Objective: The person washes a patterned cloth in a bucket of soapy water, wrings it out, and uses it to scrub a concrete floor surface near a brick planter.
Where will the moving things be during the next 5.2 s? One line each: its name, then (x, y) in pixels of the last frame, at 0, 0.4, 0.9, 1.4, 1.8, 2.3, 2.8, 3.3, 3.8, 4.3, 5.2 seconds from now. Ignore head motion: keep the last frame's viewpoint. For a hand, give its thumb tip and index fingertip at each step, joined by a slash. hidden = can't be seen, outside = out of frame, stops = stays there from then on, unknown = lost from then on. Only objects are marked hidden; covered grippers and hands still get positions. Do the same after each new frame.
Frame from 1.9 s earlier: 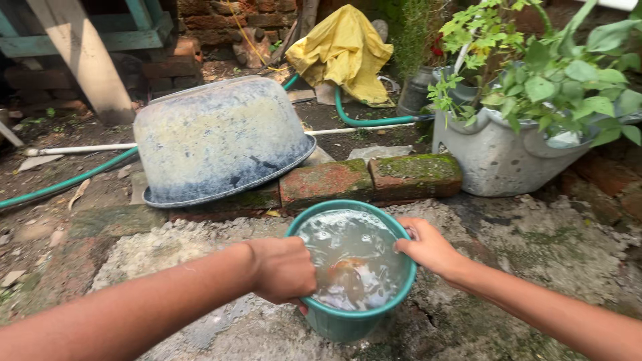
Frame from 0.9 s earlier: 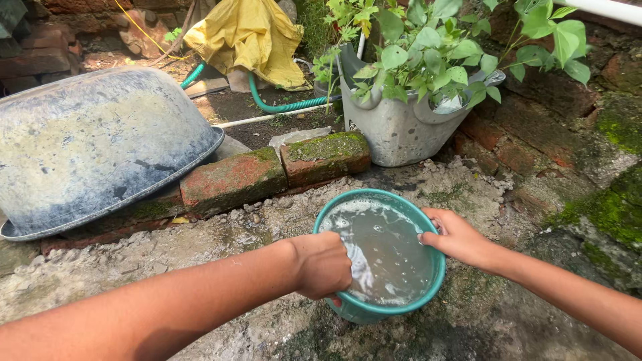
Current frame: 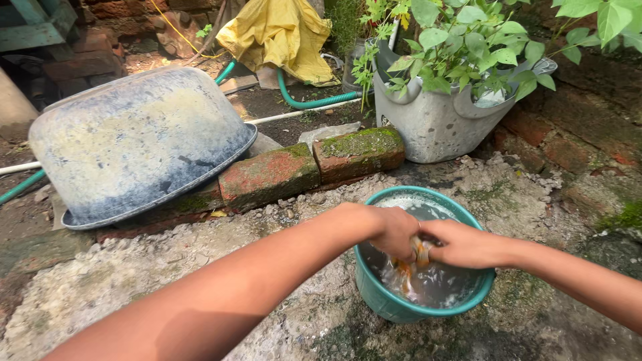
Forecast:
orange and white patterned cloth: (412, 257) (422, 257) (411, 260) (431, 224) (423, 236) (425, 236) (428, 205) (427, 243) (419, 251) (417, 250) (414, 246)
left hand: (410, 267)/(410, 248) (398, 244)/(392, 220) (403, 285)/(392, 238) (444, 258)/(439, 226) (415, 237)/(406, 206) (425, 233)/(417, 190) (445, 250)/(442, 230) (413, 250)/(406, 239) (413, 259)/(402, 248) (419, 272)/(410, 264) (409, 254)/(394, 254)
right hand: (426, 254)/(406, 240) (433, 222)/(421, 225) (423, 265)/(414, 252) (457, 174)/(443, 178) (448, 259)/(437, 208) (422, 263)/(409, 240) (441, 225)/(425, 191) (433, 224)/(407, 215) (426, 269)/(430, 249) (422, 243)/(423, 226) (420, 240)/(409, 207)

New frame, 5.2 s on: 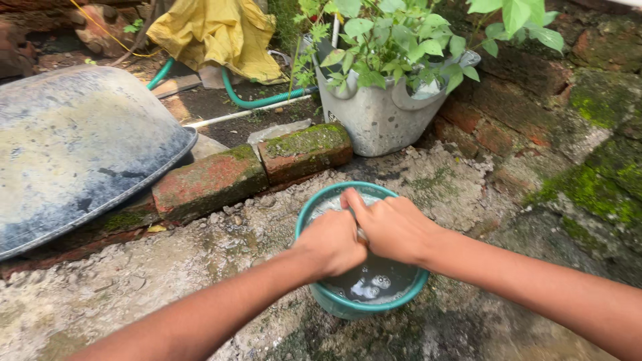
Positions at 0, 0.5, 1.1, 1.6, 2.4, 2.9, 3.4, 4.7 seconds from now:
orange and white patterned cloth: (361, 236) (365, 226) (243, 209) (138, 245) (110, 273) (131, 252) (164, 219) (247, 227)
left hand: (354, 245)/(341, 247) (381, 237)/(369, 226) (205, 215)/(206, 187) (126, 270)/(116, 219) (32, 232)/(63, 227) (105, 230)/(127, 204) (87, 217)/(98, 191) (155, 288)/(167, 266)
right hand: (364, 229)/(351, 198) (365, 220)/(350, 198) (260, 196)/(257, 194) (130, 211)/(112, 209) (174, 241)/(188, 223) (211, 258)/(207, 213) (209, 156)/(212, 148) (245, 224)/(242, 222)

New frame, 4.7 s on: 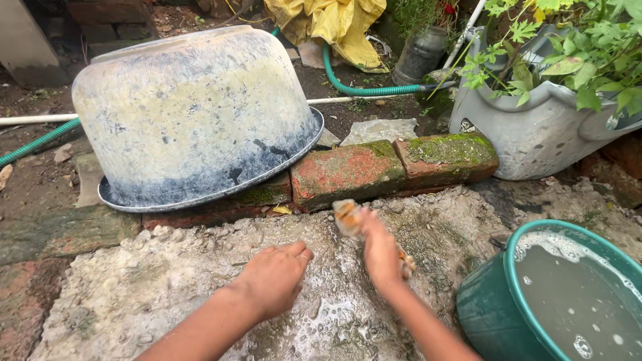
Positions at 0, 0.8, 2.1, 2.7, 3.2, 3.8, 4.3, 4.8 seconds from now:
orange and white patterned cloth: (369, 233) (363, 230) (240, 320) (280, 249) (243, 293) (211, 321) (200, 315) (236, 283)
left hand: (292, 283)/(301, 260) (222, 311)/(240, 291) outside outside outside/(153, 342) outside/(57, 357) outside outside
right hand: (370, 229)/(360, 224) (369, 247)/(358, 239) outside (270, 263)/(288, 240) (235, 326)/(242, 275) (225, 302)/(216, 306) (204, 333)/(194, 314) (248, 274)/(250, 274)

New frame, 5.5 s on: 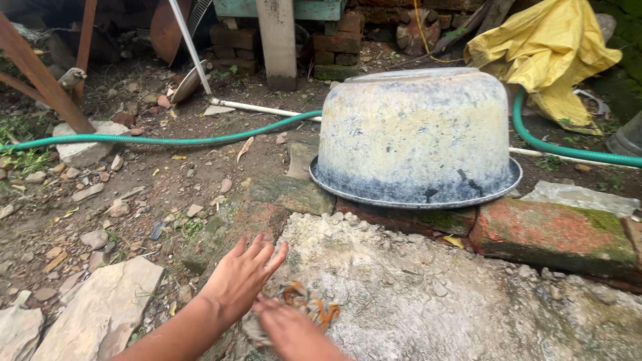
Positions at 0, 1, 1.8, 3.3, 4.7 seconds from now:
orange and white patterned cloth: (294, 312) outside outside outside outside
left hand: (252, 290)/(284, 240) (261, 326)/(292, 289) outside outside outside
right hand: (271, 324)/(257, 299) outside outside outside outside

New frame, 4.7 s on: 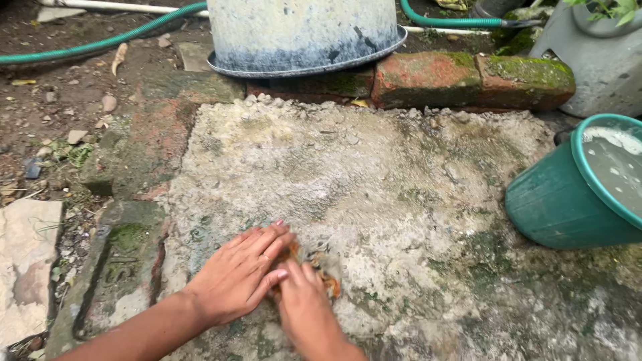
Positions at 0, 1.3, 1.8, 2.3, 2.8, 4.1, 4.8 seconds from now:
orange and white patterned cloth: (309, 271) (399, 232) (341, 297) (439, 192) (302, 276) outside (625, 172)
left hand: (285, 270)/(287, 233) (335, 286)/(342, 243) (331, 283)/(338, 238) (331, 282)/(338, 234) (290, 282)/(291, 228) outside/(640, 128) (606, 196)/(612, 148)
right hand: (289, 298)/(281, 279) (413, 239)/(407, 232) (297, 333)/(289, 326) (460, 213)/(461, 209) (275, 306)/(268, 298) outside (603, 160)/(592, 160)

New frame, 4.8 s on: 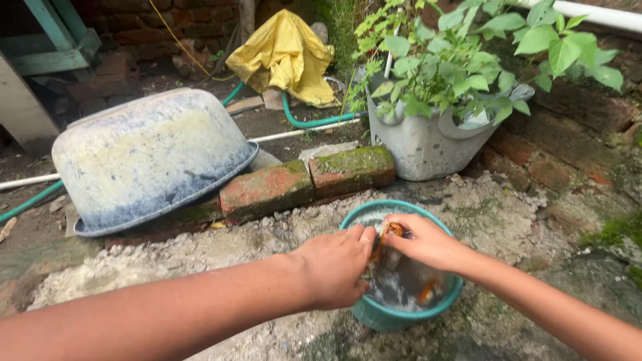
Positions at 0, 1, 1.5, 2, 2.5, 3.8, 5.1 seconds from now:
orange and white patterned cloth: (393, 251) (384, 239) (396, 240) (400, 236) (404, 231) (418, 217) (396, 265)
left hand: (363, 289)/(366, 236) (368, 203)/(380, 205) (378, 231)/(354, 213) (369, 280)/(372, 251) (400, 260)/(389, 225) (392, 243)/(381, 223) (387, 287)/(398, 232)
right hand: (384, 239)/(382, 239) (391, 264)/(379, 253) (404, 236)/(390, 206) (414, 267)/(401, 257) (402, 199)/(396, 189) (474, 173)/(460, 152) (403, 277)/(393, 256)

